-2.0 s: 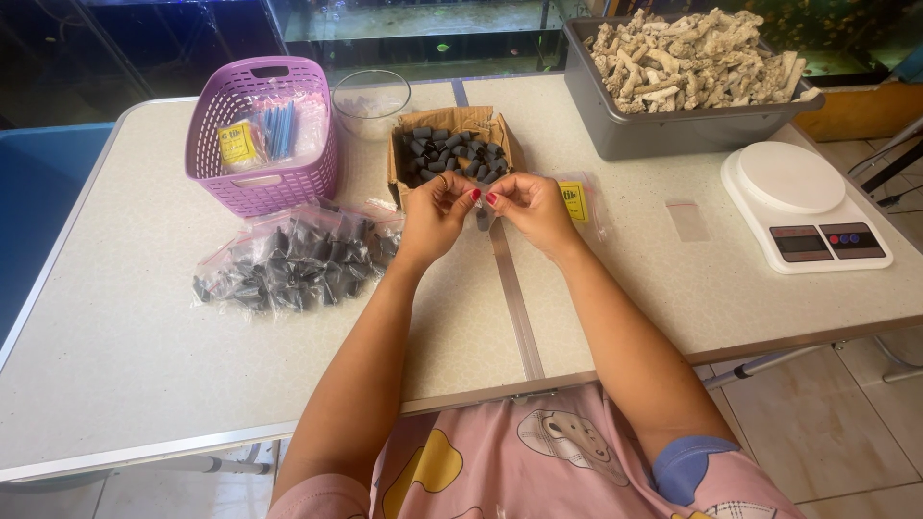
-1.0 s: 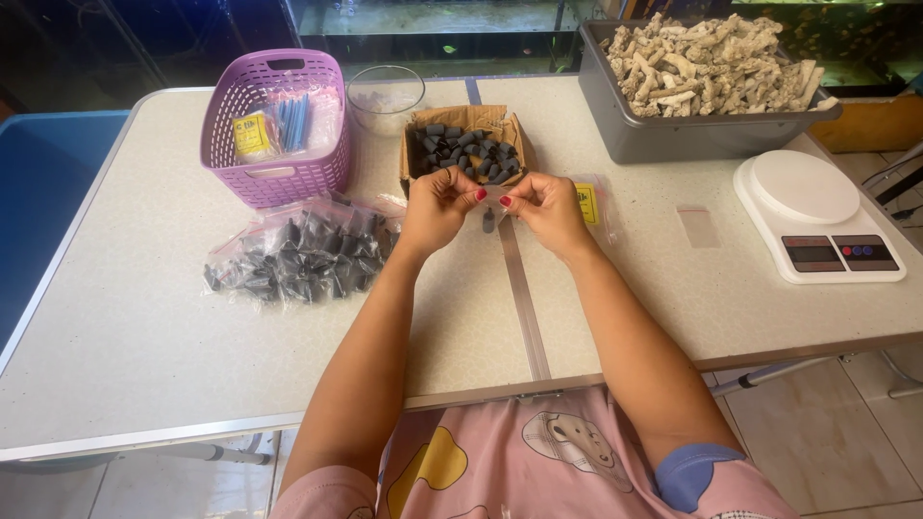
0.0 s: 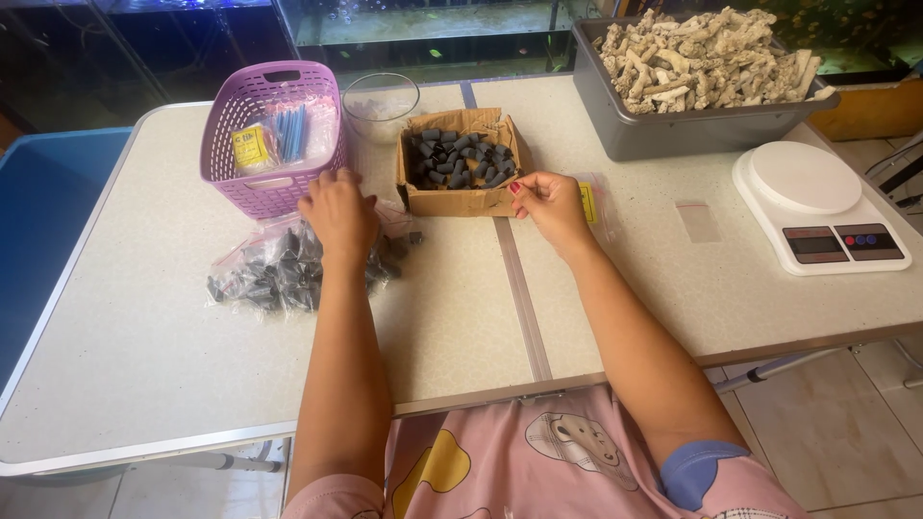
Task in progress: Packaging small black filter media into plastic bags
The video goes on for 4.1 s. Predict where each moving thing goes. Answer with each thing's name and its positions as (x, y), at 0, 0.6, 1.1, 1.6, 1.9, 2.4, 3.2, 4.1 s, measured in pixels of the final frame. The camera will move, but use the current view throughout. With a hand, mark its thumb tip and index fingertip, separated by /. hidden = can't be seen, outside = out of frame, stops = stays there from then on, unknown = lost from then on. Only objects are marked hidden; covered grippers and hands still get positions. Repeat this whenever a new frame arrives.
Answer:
small clear zip bag: hidden hidden hidden hidden (599, 198) (616, 196) (515, 182) (496, 185)
left hand: (372, 204)/(356, 186) (407, 231)/(385, 212) (430, 190)/(383, 167) (584, 281)/(569, 236) (583, 283)/(569, 242) (579, 281)/(569, 242) (531, 208)/(502, 192) (501, 203)/(490, 212)
right hand: (511, 185)/(511, 188) (513, 186)/(512, 187) (642, 196)/(638, 191) (600, 216)/(603, 197) (603, 216)/(601, 201) (630, 193)/(626, 186) (519, 189)/(518, 189) (501, 191)/(500, 198)

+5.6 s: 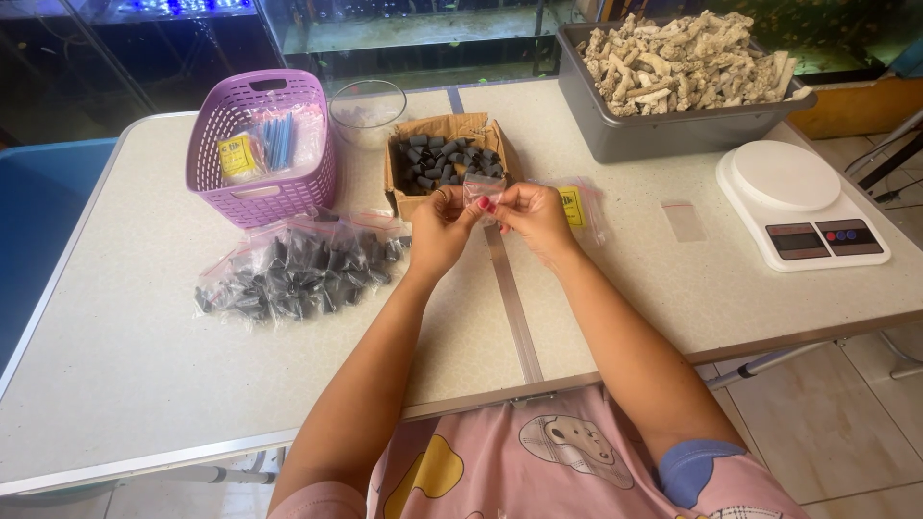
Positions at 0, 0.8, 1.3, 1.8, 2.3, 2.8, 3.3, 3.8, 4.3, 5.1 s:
small clear zip bag: (483, 196) (482, 198) (483, 206) (487, 215) (473, 205) (476, 208) (471, 209) (469, 217) (476, 213) (488, 188)
left hand: (494, 199)/(482, 199) (482, 198)/(475, 204) (481, 196)/(474, 199) (487, 202)/(486, 202) (489, 198)/(467, 205) (483, 197)/(471, 195) (475, 194)/(479, 194) (491, 210)/(466, 213) (492, 207)/(466, 191) (503, 213)/(481, 197)
right hand: (484, 205)/(489, 201) (481, 209)/(485, 213) (471, 212)/(472, 210) (471, 220)/(476, 221) (471, 218)/(472, 211) (477, 213)/(478, 210) (477, 205)/(476, 206) (458, 239)/(462, 232) (458, 244)/(474, 235) (480, 201)/(493, 213)

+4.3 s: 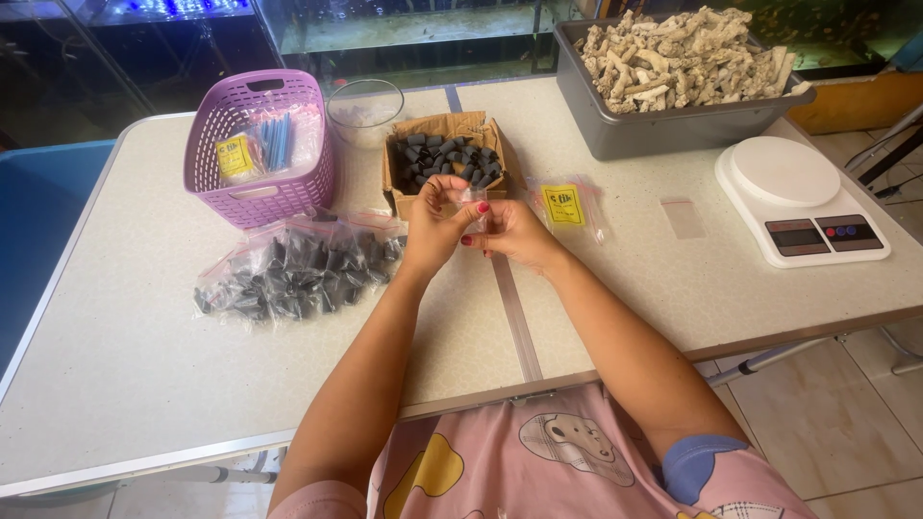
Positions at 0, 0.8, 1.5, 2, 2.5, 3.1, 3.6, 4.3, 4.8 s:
small clear zip bag: (475, 211) (487, 185) (488, 192) (480, 202) (475, 204) (481, 224) (484, 225) (467, 221) (430, 191)
left hand: (491, 205)/(465, 189) (502, 210)/(480, 195) (489, 192)/(480, 184) (478, 193)/(479, 195) (477, 191)/(469, 194) (485, 235)/(479, 223) (508, 248)/(493, 201) (486, 237)/(472, 214) (450, 200)/(425, 189)
right hand: (457, 242)/(473, 233) (479, 199)/(492, 210) (484, 195)/(491, 201) (486, 193)/(484, 194) (482, 191)/(483, 197) (484, 227)/(479, 217) (493, 213)/(493, 215) (482, 211)/(481, 214) (476, 191)/(479, 168)

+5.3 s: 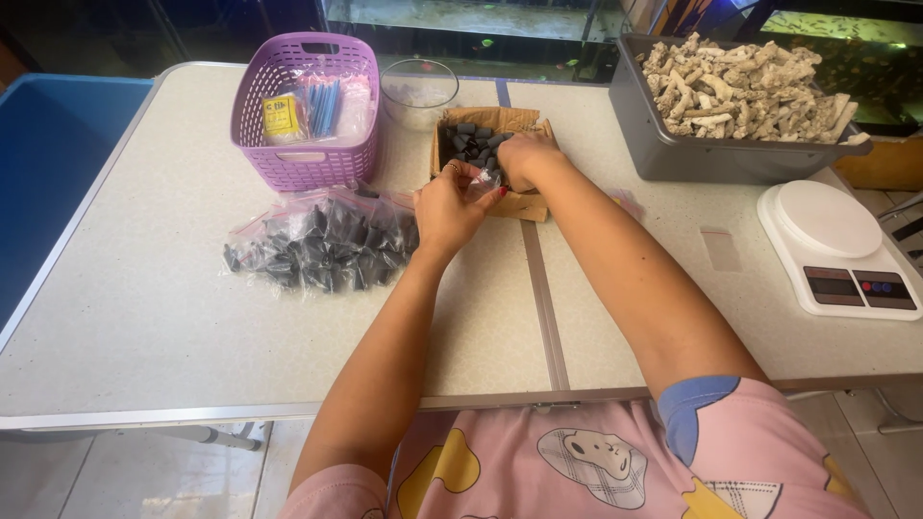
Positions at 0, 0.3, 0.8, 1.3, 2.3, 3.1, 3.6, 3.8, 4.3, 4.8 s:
small clear zip bag: (482, 183) (482, 184) (482, 185) (498, 186) (515, 204) (511, 214) (531, 208) (530, 209) (534, 203) (528, 207)
black filter media piece: hidden hidden hidden (529, 160) (515, 206) (523, 212) (528, 215) (530, 217) (538, 218) (525, 217)
left hand: (502, 197)/(479, 181) (504, 195)/(478, 181) (503, 195)/(478, 182) (515, 202)/(493, 182) (535, 219)/(516, 195) (530, 226)/(532, 194) (535, 222)/(525, 211) (532, 234)/(521, 218) (530, 225)/(517, 209) (524, 192)/(522, 191)
right hand: (520, 180)/(515, 170) (522, 180)/(514, 186) (508, 183)/(508, 180) (532, 164)/(535, 147) (525, 196)/(524, 196) (510, 221)/(516, 221) (536, 198)/(535, 204) (538, 203)/(540, 192) (544, 193)/(560, 161) (533, 201)/(538, 190)

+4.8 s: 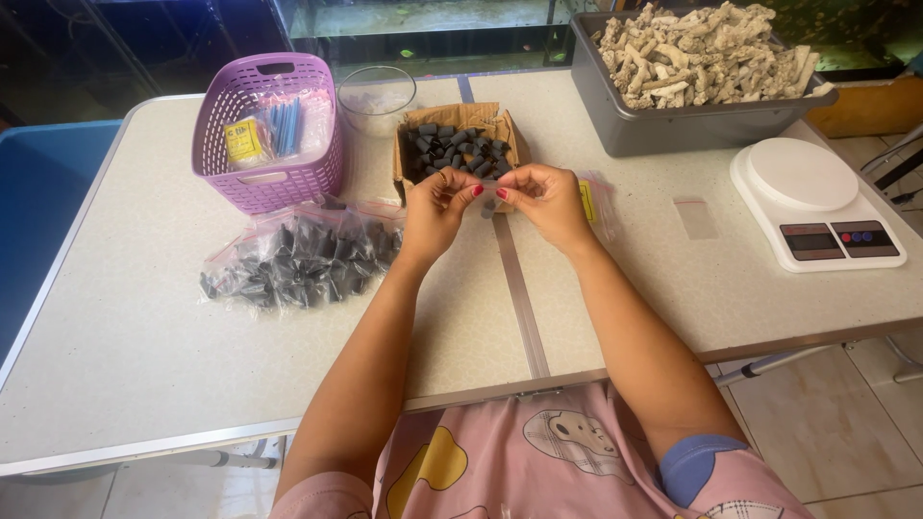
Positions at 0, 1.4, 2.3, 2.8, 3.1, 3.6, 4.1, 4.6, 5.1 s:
small clear zip bag: (490, 199) (487, 212) (484, 207) (479, 188) (411, 171) hidden hidden hidden hidden
black filter media piece: (489, 209) (484, 222) (483, 217) (481, 205) (413, 195) hidden hidden hidden hidden
left hand: (485, 185)/(483, 184) (486, 194)/(484, 194) (482, 189)/(482, 191) (471, 171)/(466, 178) (395, 148)/(395, 155) (380, 202)/(365, 182) (428, 243)/(389, 207) (447, 228)/(390, 197) (575, 274)/(559, 231)
right hand: (495, 192)/(499, 181) (489, 196)/(491, 197) (488, 193)/(491, 193) (459, 218)/(469, 220) (463, 239)/(461, 231) (488, 209)/(483, 202) (599, 153)/(595, 147) (614, 194)/(615, 189) (595, 199)/(602, 186)

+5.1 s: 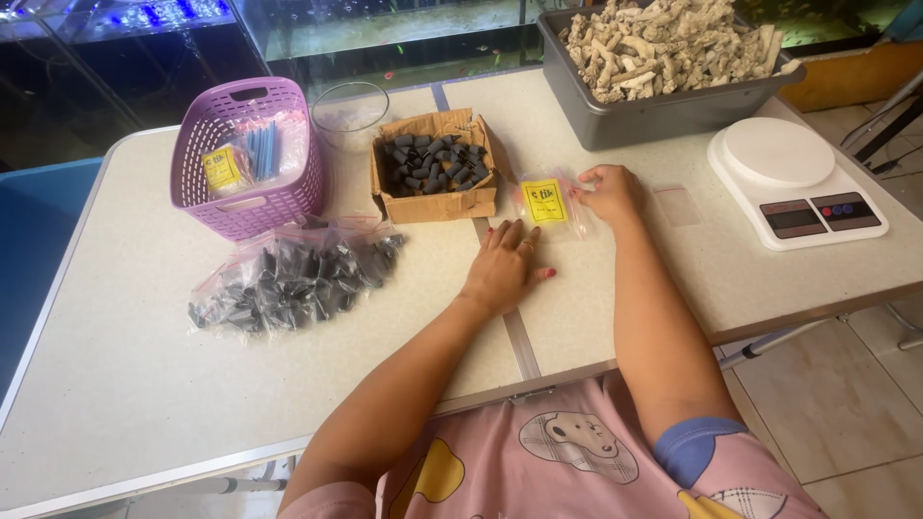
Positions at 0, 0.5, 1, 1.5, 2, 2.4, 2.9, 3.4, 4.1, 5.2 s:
small clear zip bag: hidden (576, 187) (614, 155) (492, 195) (472, 208) (477, 199) (472, 197) (471, 203) (471, 222) (473, 200)
left hand: (556, 272)/(538, 230) (558, 269)/(538, 232) (558, 269)/(543, 228) (517, 215)/(501, 196) (485, 208)/(484, 220) (481, 210)/(474, 217) (463, 205)/(463, 206) (465, 208)/(465, 212) (474, 202)/(466, 200) (474, 212)/(461, 215)
right hand: (573, 195)/(579, 181) (580, 190)/(579, 181) (629, 150)/(625, 143) (507, 172)/(508, 175) (483, 189)/(486, 200) (490, 182)/(491, 195) (470, 202)/(465, 202) (463, 203)/(464, 205) (460, 215)/(456, 213) (480, 191)/(473, 195)

